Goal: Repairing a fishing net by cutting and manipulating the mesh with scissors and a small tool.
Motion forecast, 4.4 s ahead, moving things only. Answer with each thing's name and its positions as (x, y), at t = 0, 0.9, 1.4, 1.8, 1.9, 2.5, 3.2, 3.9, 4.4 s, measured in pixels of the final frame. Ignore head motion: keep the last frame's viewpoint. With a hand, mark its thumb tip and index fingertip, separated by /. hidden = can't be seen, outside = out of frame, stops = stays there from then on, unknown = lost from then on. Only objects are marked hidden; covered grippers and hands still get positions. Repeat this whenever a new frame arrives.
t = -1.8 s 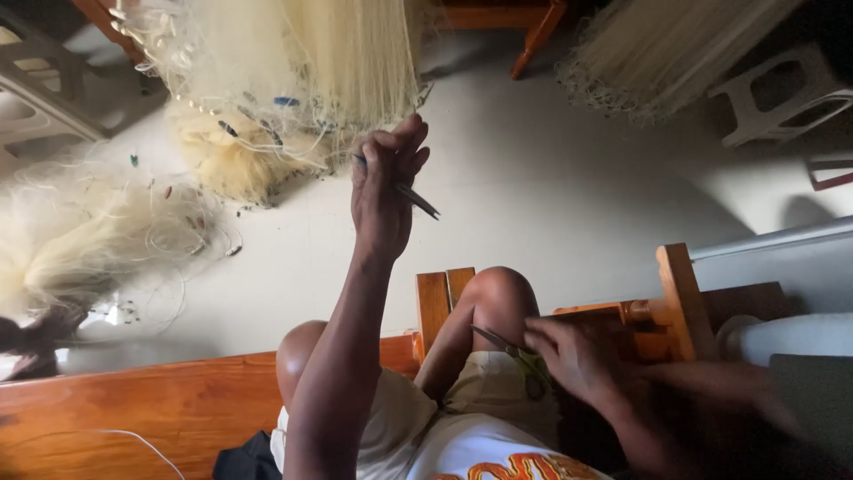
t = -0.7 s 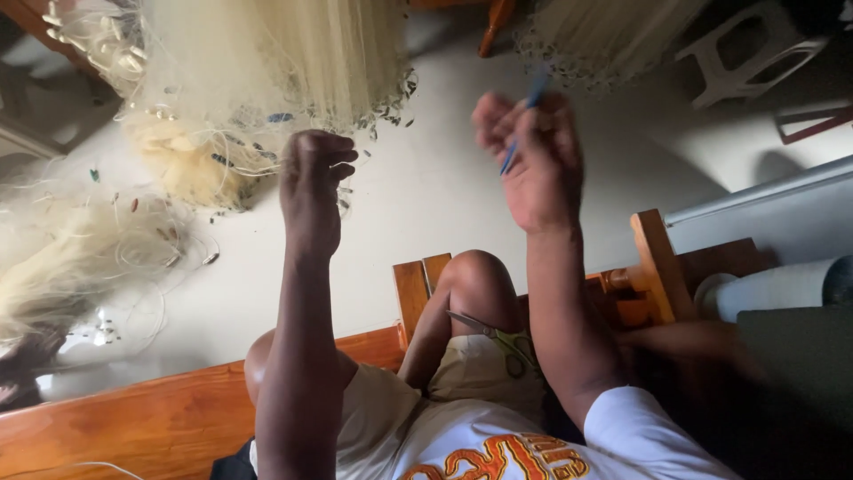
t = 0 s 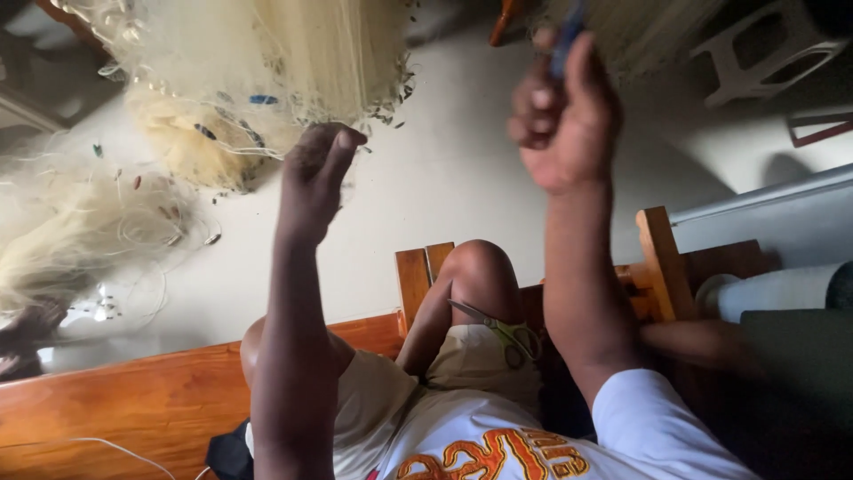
blue netting needle: (566, 43) hidden hidden (643, 27) (601, 49) (431, 137) (439, 45) (497, 37) (440, 82)
cream nylon fishing net: (340, 60) (314, 76) (313, 79) (317, 82) (321, 82) (336, 71) (325, 42) (334, 29) (323, 28)
left hand: (349, 136)/(361, 139) (378, 150)/(383, 159) (377, 150)/(381, 154) (377, 150)/(382, 157) (381, 150)/(384, 155) (401, 164)/(401, 165) (373, 117)/(382, 115) (402, 100)/(435, 81) (327, 90)/(358, 93)
right hand: (586, 45)/(542, 43) (528, 6)/(533, 28) outside/(668, 21) (646, 2)/(667, 14) outside/(627, 32) (409, 152)/(413, 145) (408, 77)/(411, 76) (462, 66)/(462, 67) (408, 104)/(408, 104)

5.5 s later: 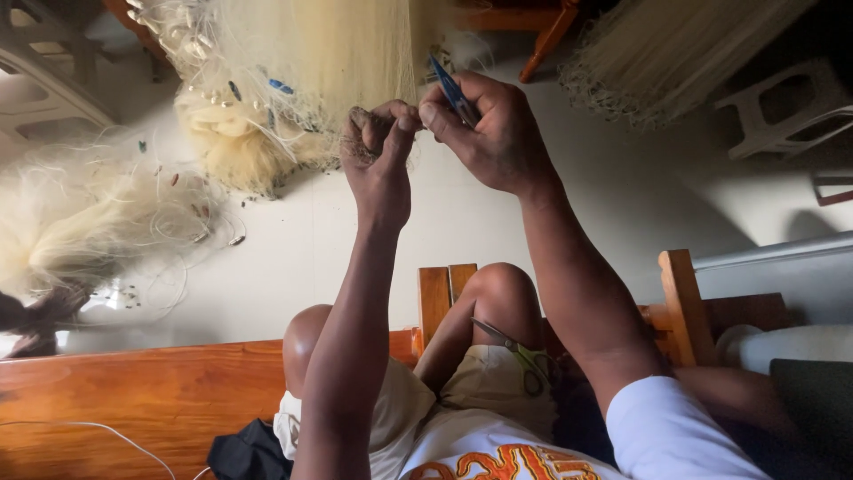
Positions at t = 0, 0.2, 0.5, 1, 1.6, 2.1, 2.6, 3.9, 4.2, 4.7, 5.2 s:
blue netting needle: (454, 95) (458, 88) (461, 89) (464, 94) (441, 122) (438, 91) (425, 214) (629, 172) (485, 195) (475, 172) (472, 236)
cream nylon fishing net: (353, 60) (348, 60) (345, 61) (349, 60) (367, 56) (377, 51) (372, 48) (369, 56) (374, 58) (373, 60) (360, 58)
left hand: (407, 120)/(372, 143) (407, 119)/(372, 145) (407, 119)/(369, 147) (406, 121)/(370, 146) (415, 125)/(375, 146) (441, 116)/(402, 138) (385, 111)/(408, 106) (418, 108)/(397, 134) (421, 111)/(393, 136) (424, 118)/(392, 142) (412, 123)/(377, 143)
right hand: (425, 107)/(432, 119) (424, 106)/(431, 118) (422, 106)/(426, 118) (423, 115)/(427, 126) (446, 121)/(446, 126) (463, 106)/(443, 62) (409, 221)/(406, 221) (596, 173)/(583, 159) (470, 201)/(460, 208) (459, 178)/(465, 205) (452, 237)/(458, 244)

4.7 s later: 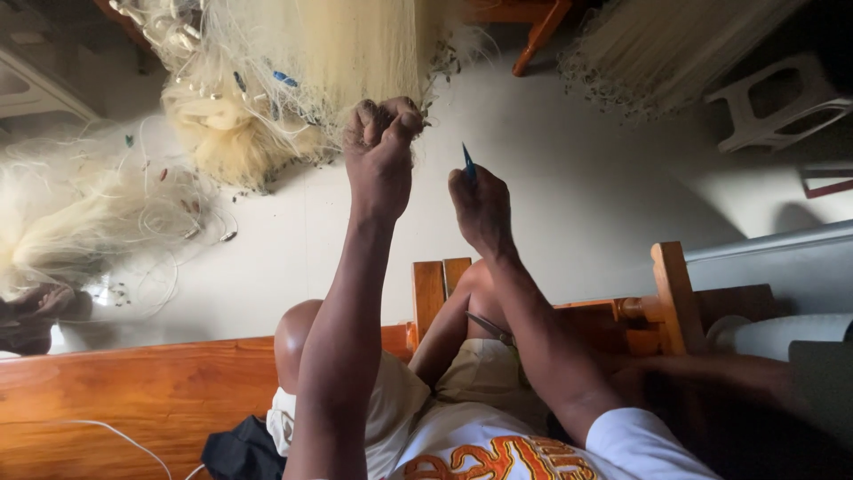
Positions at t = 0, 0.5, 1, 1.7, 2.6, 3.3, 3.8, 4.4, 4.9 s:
blue netting needle: (469, 168) (467, 233) (428, 116) (409, 118) (523, 77) (473, 251) (445, 191) (412, 118) (392, 111)
cream nylon fishing net: (365, 53) (352, 51) (338, 56) (336, 60) (359, 56) (367, 58) (356, 60) (341, 65) (336, 62)
left hand: (418, 113)/(385, 137) (405, 119)/(370, 139) (360, 109)/(358, 143) (377, 115)/(371, 144) (375, 105)/(367, 133) (403, 96)/(377, 130) (381, 117)/(381, 136) (368, 117)/(376, 137) (370, 109)/(376, 135)
right hand: (453, 174)/(459, 201) (447, 234)/(452, 241) (439, 103)/(434, 92) (414, 104)/(416, 99) (508, 103)/(521, 62) (441, 239)/(432, 238) (465, 173)/(456, 153) (419, 104)/(427, 114) (408, 108)/(400, 81)

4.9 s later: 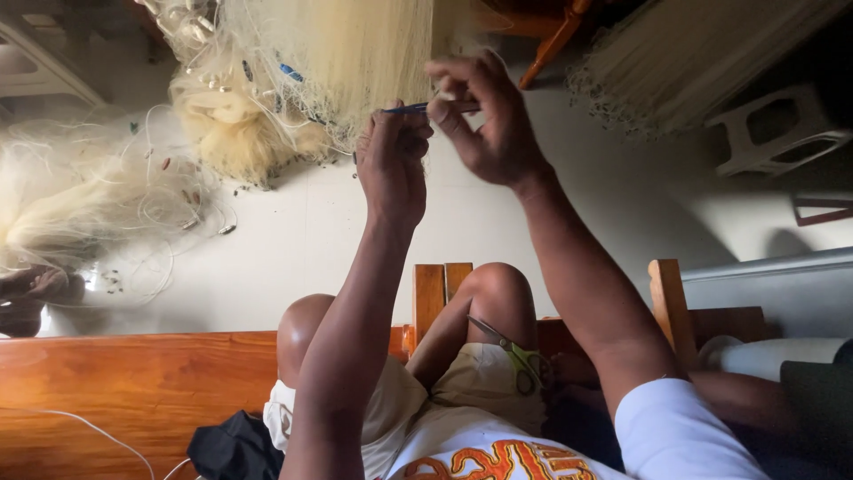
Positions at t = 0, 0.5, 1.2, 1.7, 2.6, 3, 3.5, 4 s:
blue netting needle: (418, 107) (593, 27) (481, 241) (489, 100) (434, 114) (686, 129) (459, 98) (445, 60)
cream nylon fishing net: (365, 56) (375, 56) (382, 59) (366, 63) (377, 57) (383, 58) (382, 61) (365, 65)
left hand: (394, 104)/(398, 131) (400, 102)/(400, 125) (423, 104)/(397, 131) (380, 117)/(389, 125) (365, 105)/(400, 127) (438, 119)/(402, 130) (385, 102)/(400, 127) (403, 111)/(405, 126)
right hand: (435, 105)/(428, 78) (610, 12)/(594, 23) (463, 239)/(449, 226) (508, 93)/(482, 67) (419, 142)/(412, 121) (693, 149)/(653, 184) (472, 97)/(461, 90) (447, 81)/(425, 51)

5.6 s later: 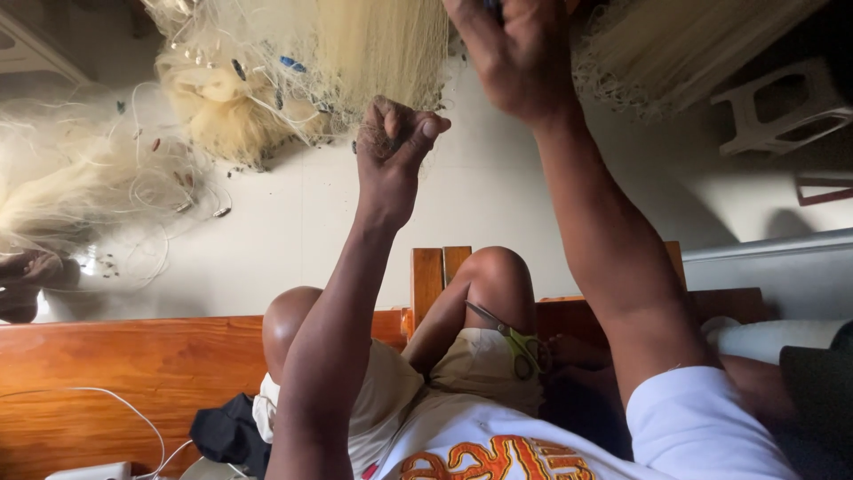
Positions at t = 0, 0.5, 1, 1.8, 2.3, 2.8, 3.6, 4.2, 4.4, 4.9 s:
blue netting needle: hidden hidden (462, 95) (462, 87) (466, 98) (464, 106) (546, 73) (539, 160) (592, 92) (499, 75)
left hand: (434, 126)/(394, 137) (427, 124)/(395, 138) (414, 101)/(412, 128) (414, 85)/(430, 116) (418, 89)/(426, 123) (421, 93)/(431, 121) (431, 105)/(403, 131) (441, 110)/(398, 128) (437, 110)/(392, 127) (425, 107)/(393, 129)

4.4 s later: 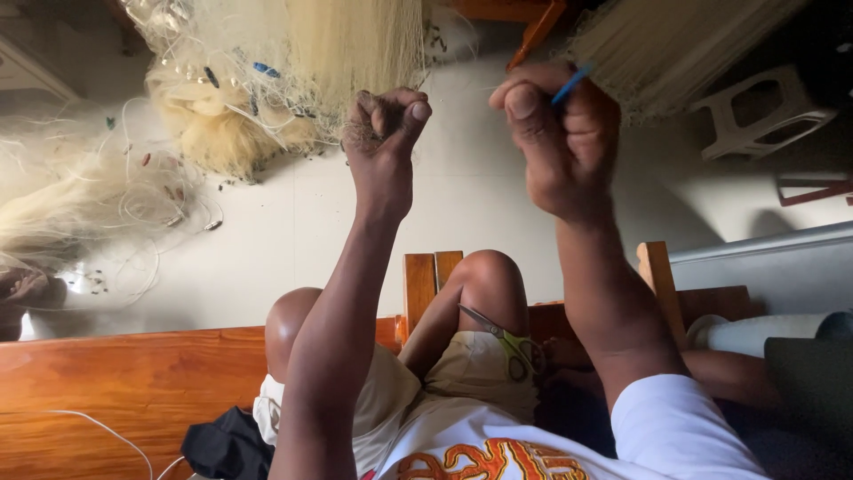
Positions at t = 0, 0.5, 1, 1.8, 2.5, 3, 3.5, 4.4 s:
blue netting needle: (566, 88) (481, 77) (457, 85) (431, 54) (439, 87) (444, 107) (453, 58) (475, 211)
cream nylon fishing net: (352, 51) (358, 47) (369, 46) (370, 46) (352, 56) (354, 51) (365, 50) (372, 61)
left hand: (423, 112)/(380, 130) (412, 110)/(381, 132) (421, 112)/(404, 134) (426, 112)/(398, 130) (420, 103)/(380, 138) (399, 96)/(415, 116) (415, 97)/(403, 129) (429, 114)/(412, 132)
right hand: (519, 92)/(501, 104) (501, 82)/(469, 77) (471, 82)/(474, 103) (433, 63)/(429, 53) (560, 216)/(566, 229) (451, 109)/(447, 102) (457, 73)/(453, 59) (458, 204)/(445, 193)

